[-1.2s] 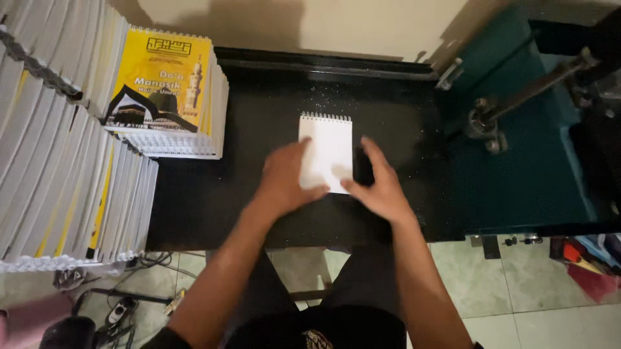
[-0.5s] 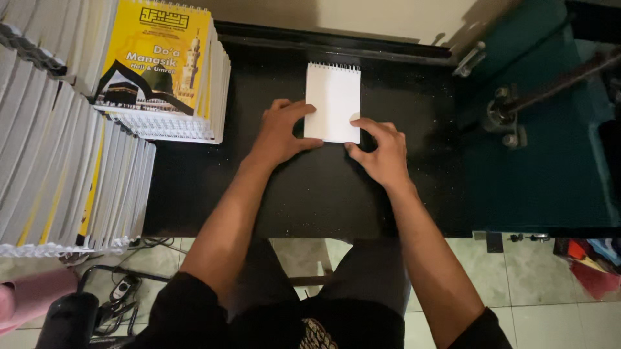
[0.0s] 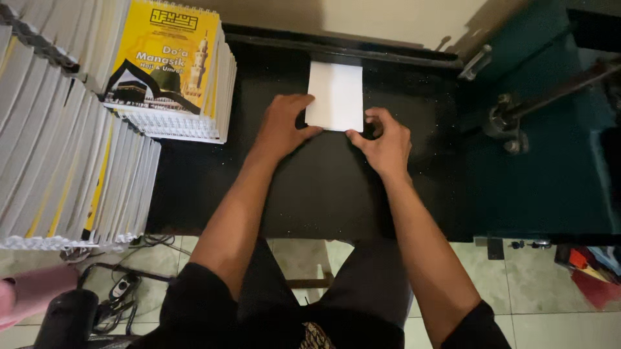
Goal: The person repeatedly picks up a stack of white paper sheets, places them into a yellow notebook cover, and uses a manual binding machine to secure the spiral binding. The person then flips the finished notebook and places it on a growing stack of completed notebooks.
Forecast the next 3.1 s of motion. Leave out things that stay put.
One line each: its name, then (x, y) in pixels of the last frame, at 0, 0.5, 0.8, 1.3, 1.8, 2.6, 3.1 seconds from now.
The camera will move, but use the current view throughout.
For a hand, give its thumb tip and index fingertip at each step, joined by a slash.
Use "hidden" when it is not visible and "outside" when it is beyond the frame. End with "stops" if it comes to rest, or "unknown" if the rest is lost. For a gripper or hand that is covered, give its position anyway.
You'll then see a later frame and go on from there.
white spiral-bound notebook: (335, 96) (336, 97) (337, 98) (336, 98) (335, 99) (338, 107) (382, 146)
left hand: (319, 135)/(313, 102) (317, 136)/(316, 102) (324, 136)/(323, 118) (323, 136)/(322, 117) (322, 138)/(319, 117) (327, 156)/(315, 110) (371, 214)/(392, 189)
right hand: (351, 140)/(370, 120) (349, 140)/(371, 114) (350, 141)/(362, 120) (349, 139)/(361, 117) (347, 141)/(365, 119) (345, 157)/(371, 124) (387, 188)/(389, 155)

